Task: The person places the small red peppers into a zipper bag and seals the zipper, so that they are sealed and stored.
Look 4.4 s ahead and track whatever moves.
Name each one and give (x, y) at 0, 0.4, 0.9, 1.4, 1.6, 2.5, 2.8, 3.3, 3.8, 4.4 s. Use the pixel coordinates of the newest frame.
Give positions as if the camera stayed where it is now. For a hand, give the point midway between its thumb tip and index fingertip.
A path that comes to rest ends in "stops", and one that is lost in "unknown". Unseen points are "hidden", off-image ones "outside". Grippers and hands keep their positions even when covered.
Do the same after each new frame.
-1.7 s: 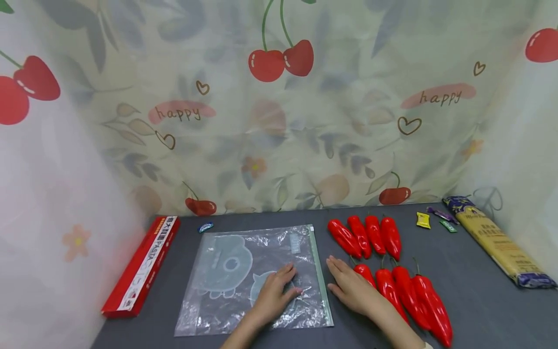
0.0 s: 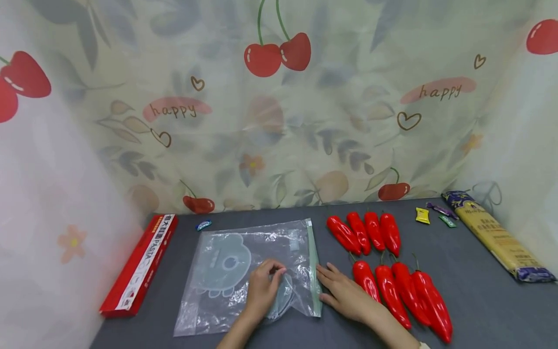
red pepper: (366, 281) (366, 281) (366, 281) (366, 281) (366, 281) (366, 281) (366, 281) (368, 296) (366, 297) (359, 290)
left hand: (286, 266) (281, 263) (275, 263) (278, 264) stops
right hand: (316, 280) (313, 278) (313, 276) (311, 277) (312, 280) (313, 274) (319, 265) (349, 253) (347, 258) (348, 250)

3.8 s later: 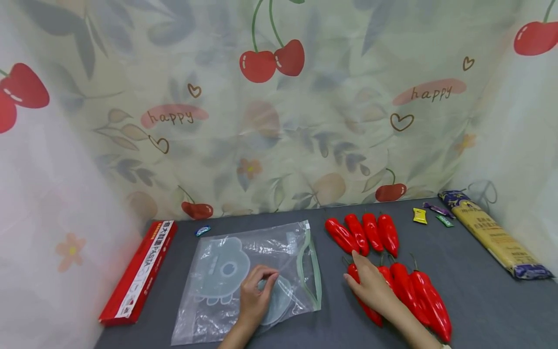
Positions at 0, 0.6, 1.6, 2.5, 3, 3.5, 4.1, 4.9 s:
red pepper: (364, 297) (357, 290) (319, 266) (275, 289) stops
red pepper: (386, 277) (386, 277) (386, 277) (386, 277) (386, 277) (386, 277) (382, 305) (379, 315)
right hand: (346, 260) (347, 251) (337, 234) (307, 267) (339, 254) (373, 256) (359, 264) (351, 269)

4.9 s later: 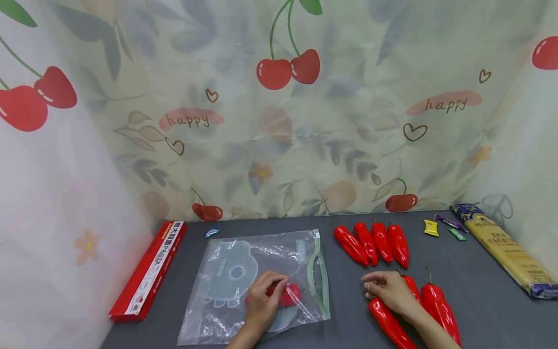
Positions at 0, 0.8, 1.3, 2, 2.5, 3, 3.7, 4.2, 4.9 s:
red pepper: (391, 325) (347, 264) (315, 272) (269, 277) stops
red pepper: (413, 290) (413, 290) (413, 290) (413, 290) (413, 290) (413, 308) (405, 311) (354, 267) (301, 266)
right hand: (359, 278) (365, 226) (345, 240) (307, 270) (354, 263) (393, 267) (381, 269) (377, 241) (334, 251)

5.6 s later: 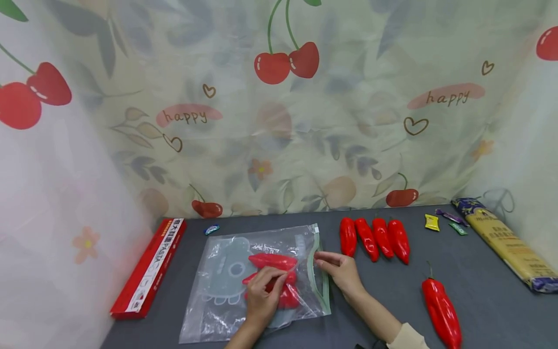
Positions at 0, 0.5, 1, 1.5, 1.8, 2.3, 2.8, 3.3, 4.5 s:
red pepper: (442, 312) (442, 312) (442, 313) (438, 313) (422, 303) (367, 278) (347, 259) (325, 268) (295, 300)
right hand: (316, 254) (386, 249) (424, 269) (414, 271) (412, 262) (375, 244) (367, 234) (348, 245) (312, 268)

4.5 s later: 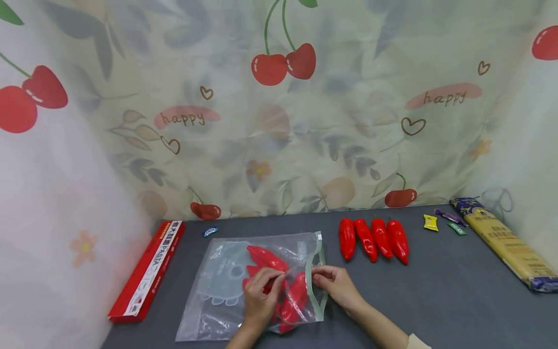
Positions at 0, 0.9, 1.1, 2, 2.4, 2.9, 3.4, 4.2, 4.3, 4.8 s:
red pepper: (347, 238) (347, 238) (347, 238) (340, 245) (339, 254) (333, 245) (311, 263) (295, 260) (286, 259) (269, 256)
right hand: (311, 269) (342, 241) (347, 229) (335, 226) (330, 230) (350, 222) (335, 240) (328, 254) (317, 256) (303, 254)

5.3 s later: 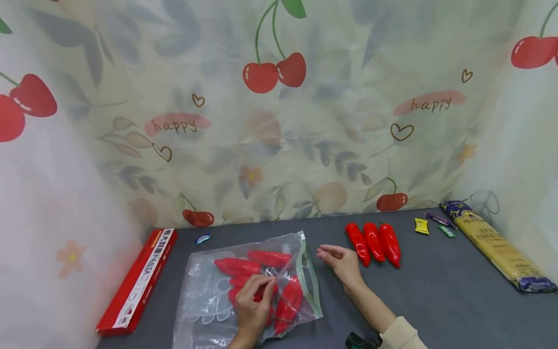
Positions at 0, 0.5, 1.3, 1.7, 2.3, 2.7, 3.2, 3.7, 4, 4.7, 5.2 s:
red pepper: (358, 243) (357, 246) (339, 250) (334, 252) (302, 264) (268, 264) stops
red pepper: (373, 241) (373, 241) (373, 241) (373, 241) (373, 241) (373, 241) (373, 241) (370, 242) (366, 245) (365, 257) (325, 256)
right hand: (320, 246) (347, 219) (332, 233) (334, 231) (320, 257) (302, 263) (341, 235) (363, 219) (358, 224) (349, 233) (344, 231)

